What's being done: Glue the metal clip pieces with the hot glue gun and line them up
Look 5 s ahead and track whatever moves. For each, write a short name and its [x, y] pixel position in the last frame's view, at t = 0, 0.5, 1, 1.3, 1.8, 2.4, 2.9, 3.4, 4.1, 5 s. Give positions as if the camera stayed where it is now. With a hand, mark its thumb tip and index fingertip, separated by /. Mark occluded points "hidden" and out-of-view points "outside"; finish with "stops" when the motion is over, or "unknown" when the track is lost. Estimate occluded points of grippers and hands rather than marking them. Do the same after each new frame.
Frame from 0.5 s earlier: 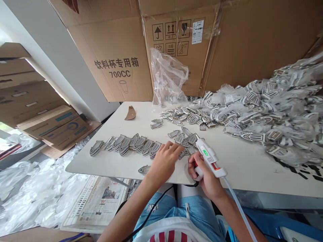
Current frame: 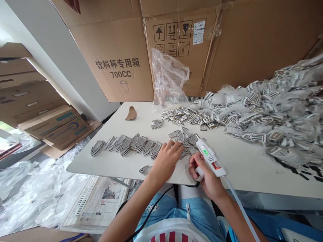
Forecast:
white hot glue gun: [208, 157] [206, 157] [204, 158] [200, 162] [199, 162] [196, 163] [195, 164] [196, 166] [194, 164] [197, 165]
pointed silver metal clip: [181, 152] [177, 150] [172, 152] [169, 149] [160, 143] [169, 147] [172, 149] [172, 150] [169, 149] [162, 144]
left hand: [173, 155]/[184, 151] [180, 155]/[181, 147] [177, 152]/[174, 151] [172, 149]/[170, 146] [163, 145]/[159, 141] [172, 150]/[166, 142] [175, 153]/[171, 144] [174, 154]/[171, 144] [169, 153]/[171, 145] [165, 148]/[162, 137]
right hand: [195, 154]/[193, 164] [194, 155]/[191, 164] [191, 157]/[188, 166] [187, 163]/[186, 174] [186, 165]/[187, 174] [183, 167]/[183, 173] [182, 169]/[182, 177] [183, 166]/[185, 182] [182, 165]/[180, 171] [184, 169]/[180, 170]

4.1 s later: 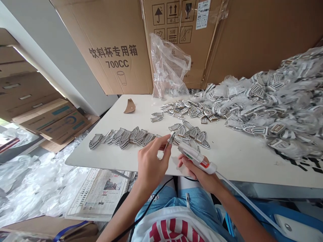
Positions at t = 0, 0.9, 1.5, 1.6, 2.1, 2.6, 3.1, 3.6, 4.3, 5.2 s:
pointed silver metal clip: [170, 142] [162, 136] [165, 139] [166, 140] [169, 145] [171, 148] [171, 149] [171, 149] [171, 149] [168, 145]
left hand: [170, 146]/[172, 138] [165, 141]/[162, 130] [167, 140]/[159, 136] [168, 140]/[162, 134] [170, 141]/[168, 139] [173, 145]/[170, 141] [173, 146]/[170, 143] [174, 145]/[170, 143] [174, 145]/[170, 143] [169, 146]/[171, 144]
right hand: [183, 158]/[180, 163] [184, 162]/[180, 162] [185, 163]/[181, 164] [184, 163]/[181, 164] [184, 163]/[181, 167] [183, 161]/[188, 172] [183, 160]/[187, 173] [183, 161]/[188, 173] [183, 161]/[188, 174] [182, 159]/[183, 167]

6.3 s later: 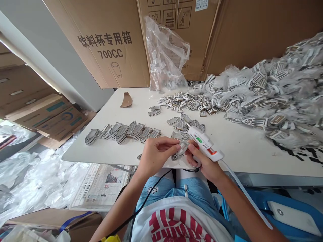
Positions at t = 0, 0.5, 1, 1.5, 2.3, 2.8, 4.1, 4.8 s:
pointed silver metal clip: [180, 150] [180, 150] [180, 150] [179, 150] [178, 150] [170, 146] [149, 155] [144, 151]
left hand: [183, 147]/[180, 144] [172, 137]/[169, 137] [158, 126]/[160, 141] [155, 126]/[143, 147] [187, 153]/[180, 139] [174, 148]/[176, 139] [147, 158]/[154, 153] [140, 156]/[148, 149]
right hand: [189, 144]/[188, 151] [188, 145]/[191, 153] [188, 144]/[191, 152] [187, 145]/[190, 153] [187, 145]/[189, 152] [187, 146]/[187, 153] [192, 141]/[182, 150] [194, 139]/[182, 146]

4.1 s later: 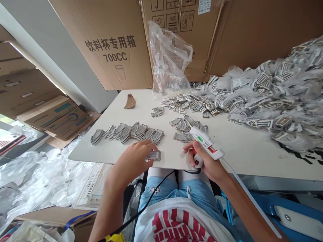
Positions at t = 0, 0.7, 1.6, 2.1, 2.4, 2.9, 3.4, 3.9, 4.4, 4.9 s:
white hot glue gun: [204, 144] [205, 143] [205, 143] [211, 142] [210, 141] [209, 140] [203, 145] [198, 151] stops
pointed silver metal clip: [152, 157] [148, 153] [148, 148] [140, 145] stops
pointed silver metal clip: [153, 155] [148, 151] [148, 146] [140, 145] stops
pointed silver metal clip: [181, 137] [181, 137] [181, 137] [181, 137] [180, 138] [180, 152] [170, 135] [171, 135] [173, 137] [173, 139]
left hand: [150, 158]/[157, 153] [144, 156]/[151, 150] [145, 149]/[150, 146] [173, 151]/[174, 147] [186, 156]/[188, 148] [180, 154]/[179, 155] [174, 138]/[170, 136] [174, 138]/[170, 133] [175, 141]/[172, 137] [177, 144]/[174, 139]
right hand: [195, 142]/[185, 151] [197, 140]/[185, 147] [196, 141]/[185, 147] [203, 137]/[192, 140] [203, 136]/[191, 141] [204, 136]/[191, 141] [188, 149]/[187, 151] [184, 157]/[183, 165] [183, 153]/[181, 162] [184, 153]/[183, 163]

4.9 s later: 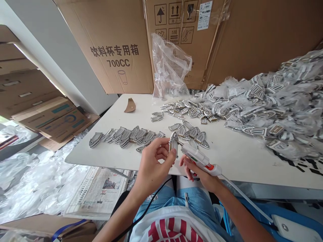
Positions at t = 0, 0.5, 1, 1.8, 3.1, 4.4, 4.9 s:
pointed silver metal clip: [173, 144] [171, 142] [171, 137] [164, 137] [171, 149] [169, 147] [168, 142]
left hand: [176, 149]/[174, 144] [171, 149]/[175, 141] [169, 145]/[173, 137] [171, 140]/[163, 130] [175, 146]/[171, 139] [172, 145]/[168, 139] [170, 144]/[171, 140]
right hand: [183, 158]/[182, 168] [184, 158]/[180, 159] [184, 158]/[180, 158] [187, 160]/[180, 160] [182, 163]/[182, 172] [182, 159]/[177, 164] [182, 160]/[177, 160]

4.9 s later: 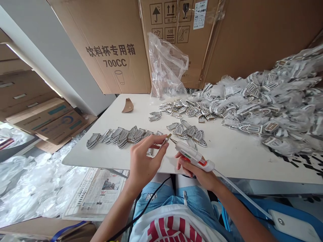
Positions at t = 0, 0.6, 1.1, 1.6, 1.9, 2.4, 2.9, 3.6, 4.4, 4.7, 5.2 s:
white hot glue gun: [193, 155] [203, 149] [206, 147] [206, 146] [206, 145] [205, 145] [205, 145] [199, 150] [194, 155] stops
pointed silver metal clip: [165, 142] [161, 143] [168, 150] [170, 151] [170, 151] [170, 151] [170, 151] [170, 151] hidden hidden hidden
pointed silver metal clip: hidden hidden hidden [178, 130] [180, 129] [174, 128] [184, 152] [166, 137] [170, 142] stops
left hand: [167, 144]/[168, 139] [162, 140]/[160, 134] [166, 149]/[171, 145] [178, 147]/[178, 139] [183, 135]/[178, 129] [175, 132]/[172, 126] [186, 159]/[182, 148] [170, 142]/[165, 143] [173, 146]/[168, 146] [173, 146]/[169, 147] [174, 147]/[170, 148]
right hand: [179, 159]/[175, 159] [190, 151]/[183, 152] [194, 144]/[188, 147] [196, 142]/[189, 148] [196, 142]/[189, 149] [195, 142]/[188, 150] [192, 143]/[188, 147] [184, 154]/[185, 160] [180, 157]/[182, 169] [182, 155]/[181, 165] [182, 155]/[181, 163]

